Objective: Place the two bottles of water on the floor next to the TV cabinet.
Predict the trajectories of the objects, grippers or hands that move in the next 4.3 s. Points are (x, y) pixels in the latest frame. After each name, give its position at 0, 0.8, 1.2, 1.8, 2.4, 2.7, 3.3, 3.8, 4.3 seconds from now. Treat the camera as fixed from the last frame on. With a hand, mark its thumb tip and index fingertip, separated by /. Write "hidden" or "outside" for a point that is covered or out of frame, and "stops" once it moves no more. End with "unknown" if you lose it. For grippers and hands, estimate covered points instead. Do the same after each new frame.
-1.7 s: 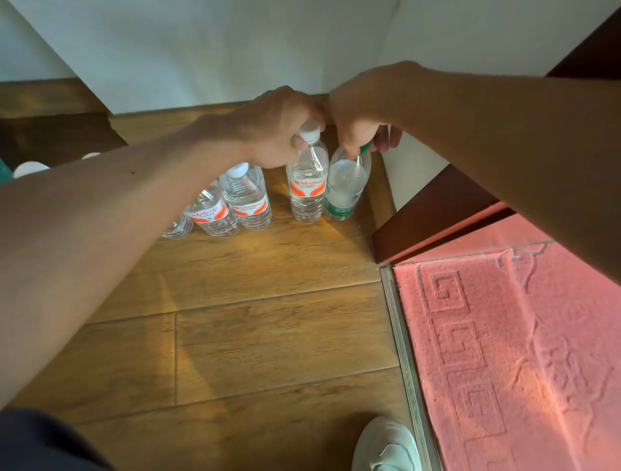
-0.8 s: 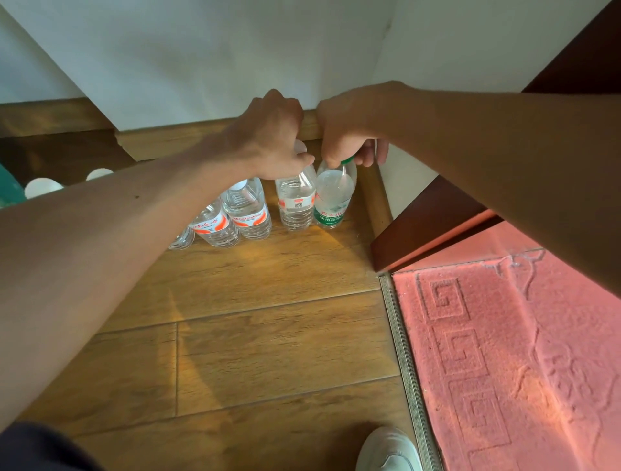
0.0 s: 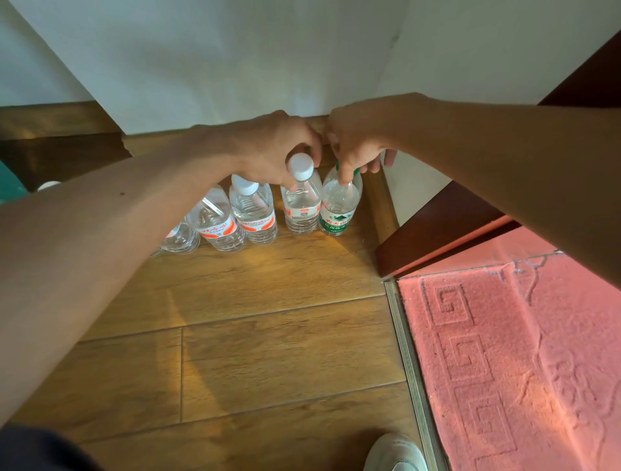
green-capped water bottle: (340, 202) (333, 180) (337, 147) (362, 102) (367, 104) (363, 108) (332, 104) stops
red-label water bottle: (302, 199) (301, 188) (301, 164) (321, 128) (325, 119) (324, 119) (312, 102) stops
left hand: (299, 191)/(316, 167) (307, 160)/(303, 140) (317, 131)/(301, 120) (327, 82)/(315, 83) (330, 71)/(316, 69) (331, 76)/(317, 62) (314, 66)/(304, 40) (222, 108)/(215, 125) (199, 202)/(205, 186)
right hand: (341, 184)/(352, 169) (346, 156)/(348, 134) (345, 127)/(352, 116) (368, 79)/(361, 48) (362, 77)/(360, 49) (362, 87)/(364, 56) (351, 78)/(366, 35) (232, 115)/(230, 84) (249, 209)/(223, 179)

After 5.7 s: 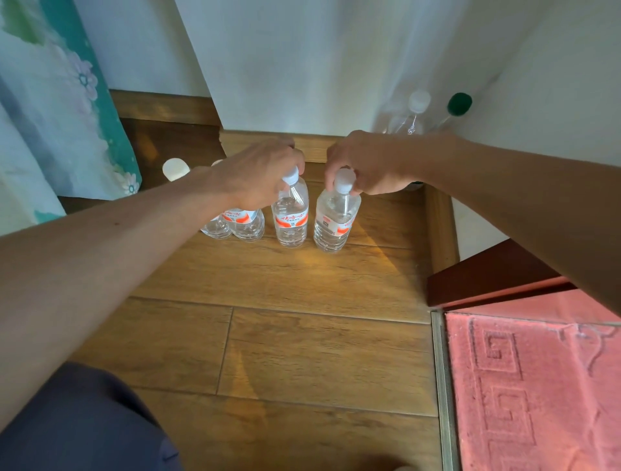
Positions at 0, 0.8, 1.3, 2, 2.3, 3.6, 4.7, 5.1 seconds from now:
red-label water bottle: (336, 216) (338, 212) (339, 213) (348, 200) (361, 171) (377, 142) (342, 123) (342, 123)
red-label water bottle: (290, 210) (301, 207) (300, 206) (308, 196) (323, 170) (350, 139) (311, 120) (311, 120)
left hand: (284, 186)/(299, 170) (299, 183)/(312, 168) (297, 186)/(298, 173) (309, 168)/(309, 156) (318, 136)/(323, 121) (341, 110)/(345, 94) (239, 103)/(250, 91) (162, 172)/(185, 146)
right hand: (351, 190)/(327, 192) (326, 201)/(318, 170) (331, 184)/(351, 176) (355, 172)/(350, 151) (367, 138)/(359, 130) (388, 104)/(373, 93) (273, 97)/(264, 69) (207, 153)/(212, 145)

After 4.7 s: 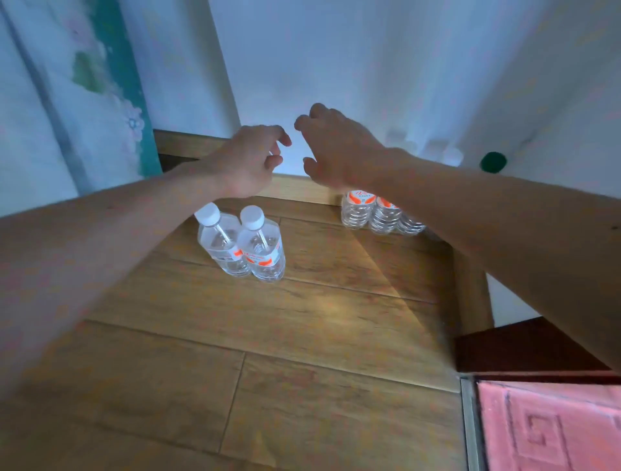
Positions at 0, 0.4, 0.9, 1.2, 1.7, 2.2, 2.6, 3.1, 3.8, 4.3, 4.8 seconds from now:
red-label water bottle: (260, 246) (260, 246) (266, 252) (280, 244) (321, 250) (325, 253) (322, 254) (326, 254) (324, 227) (331, 193) (331, 189)
red-label water bottle: (223, 242) (223, 242) (229, 246) (241, 246) (279, 246) (286, 255) (285, 252) (283, 251) (288, 224) (297, 189) (300, 185)
left hand: (275, 153)/(286, 143) (194, 214)/(219, 190) (216, 228)/(223, 207) (226, 226)/(238, 207) (262, 229)/(286, 213) (276, 243)/(298, 230) (277, 238)/(297, 222) (278, 238)/(281, 218) (286, 198)/(289, 178) (292, 158)/(294, 141) (297, 152)/(298, 132)
right hand: (309, 151)/(301, 124) (240, 200)/(245, 191) (247, 223)/(241, 204) (265, 216)/(260, 194) (310, 225)/(301, 205) (320, 236)/(313, 217) (311, 240)/(311, 220) (321, 242)/(315, 209) (316, 210)/(316, 180) (329, 166)/(333, 143) (330, 157)/(335, 136)

